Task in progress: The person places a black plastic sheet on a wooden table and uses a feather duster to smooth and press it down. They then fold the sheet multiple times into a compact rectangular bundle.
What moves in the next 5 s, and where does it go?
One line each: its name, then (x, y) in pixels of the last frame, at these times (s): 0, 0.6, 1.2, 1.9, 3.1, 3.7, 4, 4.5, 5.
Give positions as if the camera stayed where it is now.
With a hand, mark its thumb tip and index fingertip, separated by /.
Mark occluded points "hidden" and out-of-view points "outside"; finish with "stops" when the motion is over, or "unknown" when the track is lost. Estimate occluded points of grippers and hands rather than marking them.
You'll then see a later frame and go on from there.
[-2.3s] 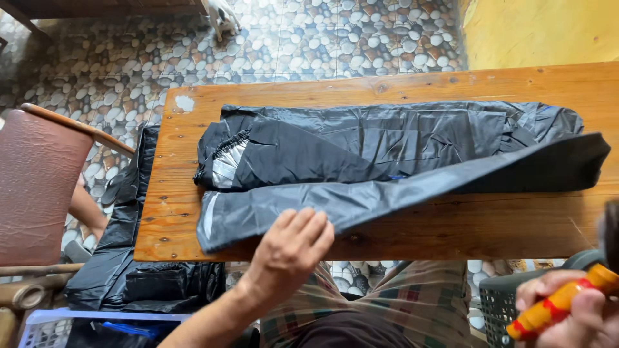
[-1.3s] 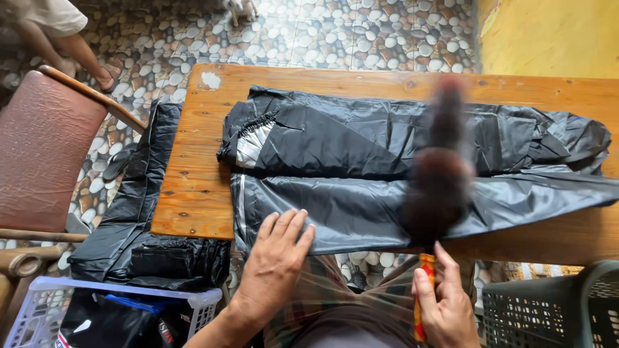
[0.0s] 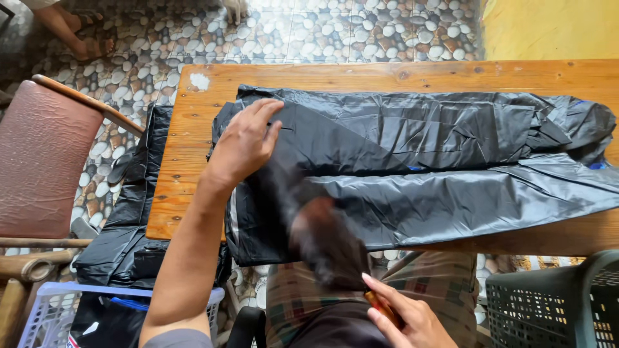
black plastic sheet: (406, 172) (403, 172) (394, 170) (392, 168) (404, 174) (396, 171) (397, 169) (398, 168) (391, 166)
feather duster with orange handle: (322, 237) (492, 193) (505, 186) (411, 193) (532, 195) (552, 196) (482, 189) (451, 189) (501, 187)
left hand: (278, 126)/(281, 105) (309, 132)/(324, 109) (311, 229)/(310, 217) (284, 253)/(292, 232) (314, 147)/(310, 118) (307, 194)/(309, 194) (330, 260)/(311, 209) (300, 264)/(308, 216) (293, 255)/(300, 211)
right hand: (374, 312)/(371, 273) (472, 273)/(485, 250) (474, 274)/(490, 248) (383, 278)/(394, 241) (501, 272)/(513, 252) (507, 278)/(526, 256) (447, 278)/(463, 252) (412, 270)/(429, 237) (465, 258)/(478, 240)

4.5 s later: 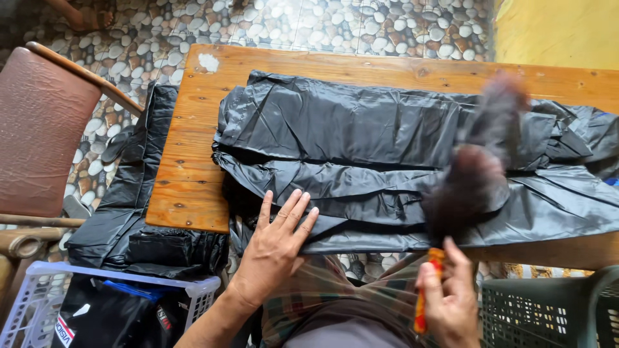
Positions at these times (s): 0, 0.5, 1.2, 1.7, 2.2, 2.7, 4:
feather duster with orange handle: (466, 191) (517, 193) (548, 200) (477, 192) (488, 199) (521, 203) (596, 216)
left hand: (305, 259)/(317, 211) (298, 249)/(309, 206) (305, 255)/(314, 205) (320, 229)/(311, 197) (337, 134)/(333, 112) (356, 105)/(353, 81) (352, 225)/(358, 219)
right hand: (420, 271)/(438, 238) (475, 262)/(489, 245) (483, 265)/(497, 251) (476, 269)/(478, 250) (473, 277)/(486, 252) (490, 280)/(501, 258) (559, 314)/(568, 276)

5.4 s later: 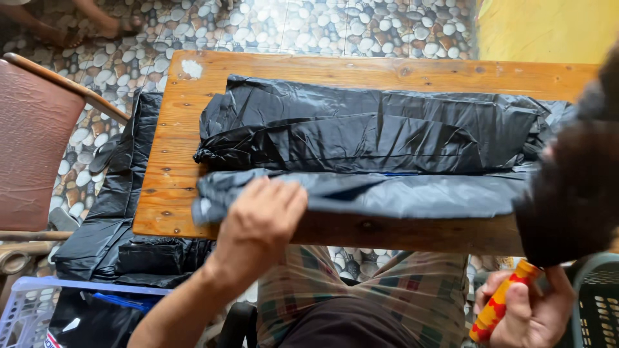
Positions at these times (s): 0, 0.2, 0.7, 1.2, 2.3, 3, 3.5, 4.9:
black plastic sheet: (392, 150) (390, 137) (397, 134) (395, 134) (395, 134) (394, 139) (393, 138) (397, 144)
feather duster with orange handle: (571, 193) (572, 191) (351, 202) (422, 180) outside outside outside hidden
left hand: (297, 198)/(300, 195) (285, 106)/(277, 85) (291, 139)/(275, 108) (224, 115)/(219, 105) (245, 124)/(221, 115) (370, 123)/(355, 94) (322, 120)/(307, 91) (263, 119)/(245, 102)
right hand: (519, 282)/(548, 252) (510, 284)/(541, 255) (398, 282)/(399, 245) (406, 257)/(419, 226) outside (444, 132)/(451, 100) (509, 121)/(521, 101) (528, 128)/(536, 107)

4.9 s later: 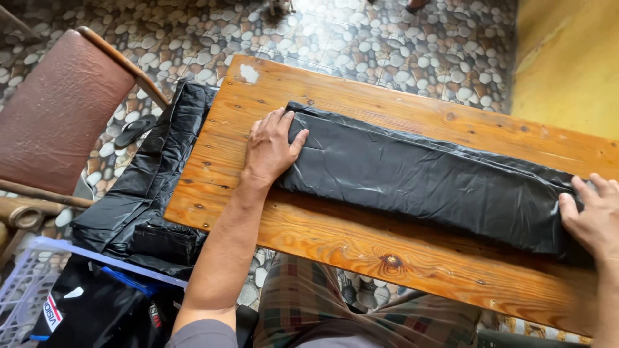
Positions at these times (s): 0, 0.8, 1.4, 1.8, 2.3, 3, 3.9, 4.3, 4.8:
black plastic sheet: (426, 182) (423, 180) (429, 184) (431, 184) (434, 186) (450, 188) (463, 194) (471, 191) (468, 191)
left hand: (306, 133)/(292, 114) (293, 127)/(276, 110) (277, 189)/(233, 169) (297, 178)/(277, 170) (307, 172)/(291, 160) (312, 187)/(299, 144) (335, 206)/(339, 162) (364, 159)/(360, 134) (358, 167)/(363, 134)
right hand: (562, 193)/(573, 174) (308, 164)/(316, 139) (313, 164)/(318, 140) (314, 163)/(318, 138) (311, 163)/(320, 137) (319, 161)/(320, 141) (354, 170)/(362, 147) (370, 166)/(372, 143) (341, 155)/(358, 130)

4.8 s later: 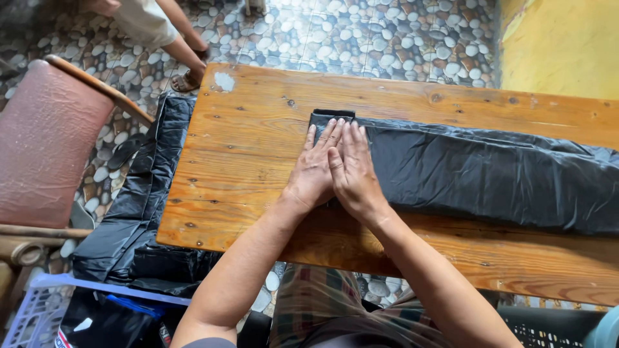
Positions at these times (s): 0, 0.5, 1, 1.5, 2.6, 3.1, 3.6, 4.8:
black plastic sheet: (464, 174) (477, 176) (478, 178) (474, 177) (496, 178) (504, 180) stops
left hand: (349, 163)/(350, 130) (333, 148)/(322, 117) (329, 165)/(319, 151) (341, 178)/(320, 159) (375, 194)/(352, 155) (372, 207)/(371, 157) (369, 203)/(384, 161) (415, 167)/(413, 133)
right hand: (329, 154)/(344, 126) (334, 155)/(346, 128) (346, 153)/(354, 127) (349, 154)/(354, 125) (373, 170)/(376, 152) (396, 153)/(394, 148) (430, 129)/(415, 125) (417, 156)/(419, 138)

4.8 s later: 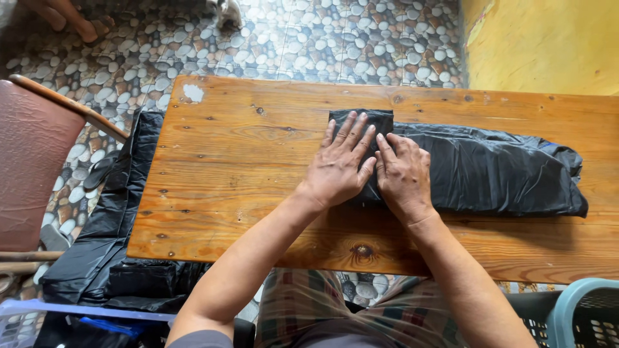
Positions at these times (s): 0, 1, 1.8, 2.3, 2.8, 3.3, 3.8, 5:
black plastic sheet: (453, 168) (447, 167) (445, 170) (441, 166) (433, 163) (433, 163) (435, 168) (440, 167)
left hand: (374, 163)/(372, 131) (373, 166)/(369, 136) (402, 173)/(408, 139) (406, 174)/(406, 143) stops
right hand: (377, 153)/(378, 136) (378, 154)/(376, 137) (415, 154)/(407, 142) (531, 131)/(512, 120) (573, 150)/(534, 133) (607, 164)/(556, 138) outside (490, 190)/(503, 200)

